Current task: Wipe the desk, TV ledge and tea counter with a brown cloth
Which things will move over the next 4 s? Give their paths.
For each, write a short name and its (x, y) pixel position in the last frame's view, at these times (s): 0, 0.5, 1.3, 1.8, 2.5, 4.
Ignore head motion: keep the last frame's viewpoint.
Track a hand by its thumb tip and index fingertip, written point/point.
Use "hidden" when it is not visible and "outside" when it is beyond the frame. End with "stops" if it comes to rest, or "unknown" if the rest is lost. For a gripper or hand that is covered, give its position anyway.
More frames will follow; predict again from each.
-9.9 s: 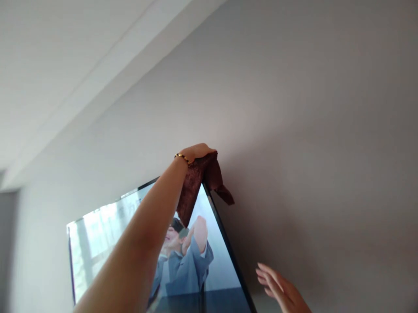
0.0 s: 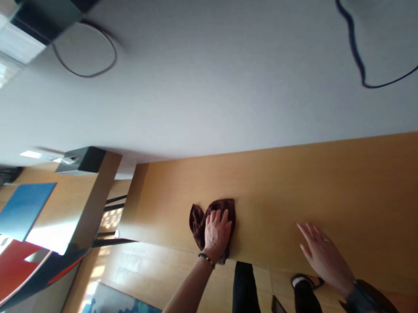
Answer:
brown cloth: (213, 226) (213, 220) (220, 218) (221, 219) (222, 217) (240, 194)
left hand: (227, 223)/(225, 212) (226, 203)/(229, 190) (225, 198)/(229, 185) (226, 198)/(229, 185) (226, 196)/(231, 184) (272, 209)/(277, 201)
right hand: (305, 243)/(299, 227) (307, 250)/(297, 230) (307, 249)/(297, 229) (308, 250)/(297, 230) (310, 250)/(297, 230) (306, 258)/(298, 230)

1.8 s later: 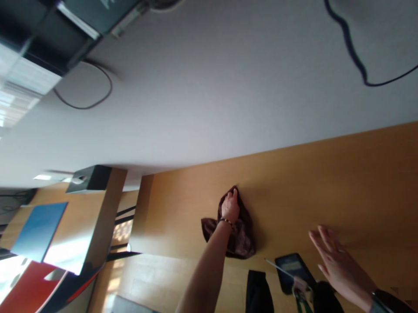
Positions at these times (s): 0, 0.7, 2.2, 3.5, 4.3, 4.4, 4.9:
brown cloth: (231, 228) (231, 226) (247, 200) (233, 244) (236, 238) (234, 240) (237, 228)
left hand: (233, 206)/(235, 192) (234, 204)/(237, 190) (282, 215)/(286, 206) (248, 228)/(254, 212) (249, 220)/(254, 205) (249, 223)/(255, 208) (221, 188)/(223, 176)

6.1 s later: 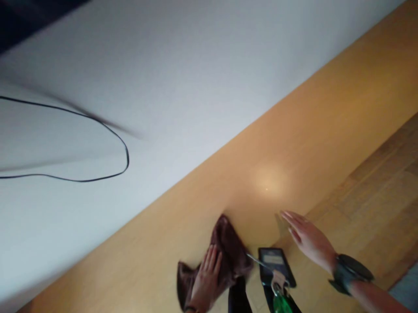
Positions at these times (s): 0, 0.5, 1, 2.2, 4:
brown cloth: (217, 265) (211, 248) (215, 243) (235, 177) (285, 115)
left hand: (222, 276)/(222, 252) (238, 229)/(237, 211) (246, 267)/(255, 254) (261, 170)/(262, 159) (291, 103)/(277, 105)
right hand: (293, 228)/(281, 216) (294, 231)/(283, 214) (298, 221)/(296, 200) (307, 221)/(297, 199) (384, 115)/(387, 98)

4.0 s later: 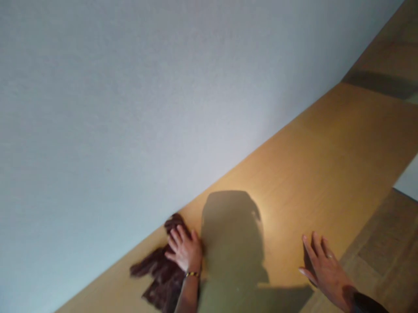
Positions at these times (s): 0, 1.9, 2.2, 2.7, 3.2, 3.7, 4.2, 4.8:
brown cloth: (167, 268) (182, 232) (217, 206) (392, 189) (354, 150) (324, 120) (394, 214) (369, 150)
left hand: (192, 229)/(180, 225) (197, 222)/(188, 221) (235, 189)/(225, 185) outside unknown
right hand: (303, 261)/(306, 238) (297, 230)/(293, 205) (284, 235)/(273, 224) outside outside outside outside (393, 129)/(366, 126)

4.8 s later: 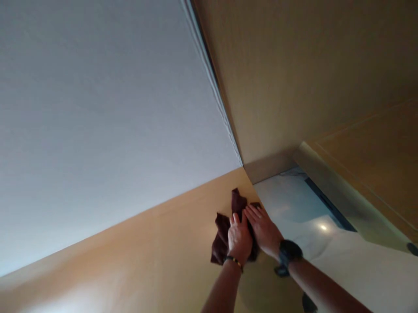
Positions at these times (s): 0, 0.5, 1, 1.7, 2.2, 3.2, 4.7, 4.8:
brown cloth: (235, 230) (230, 216) (231, 217) (236, 212) (238, 214) (235, 215) (234, 216) (234, 222)
left hand: (241, 224)/(244, 209) (236, 204)/(231, 192) (217, 202)/(223, 195) (239, 190)/(242, 178) (239, 188)/(240, 176) (236, 192)/(239, 178) (228, 194)/(231, 182) (228, 197)/(231, 184)
right hand: (254, 220)/(244, 209) (247, 198)/(241, 194) (246, 185)/(240, 183) (246, 184)/(240, 178) (246, 183)/(239, 178) (247, 184)/(237, 180) (235, 187)/(229, 182) (235, 190)/(228, 185)

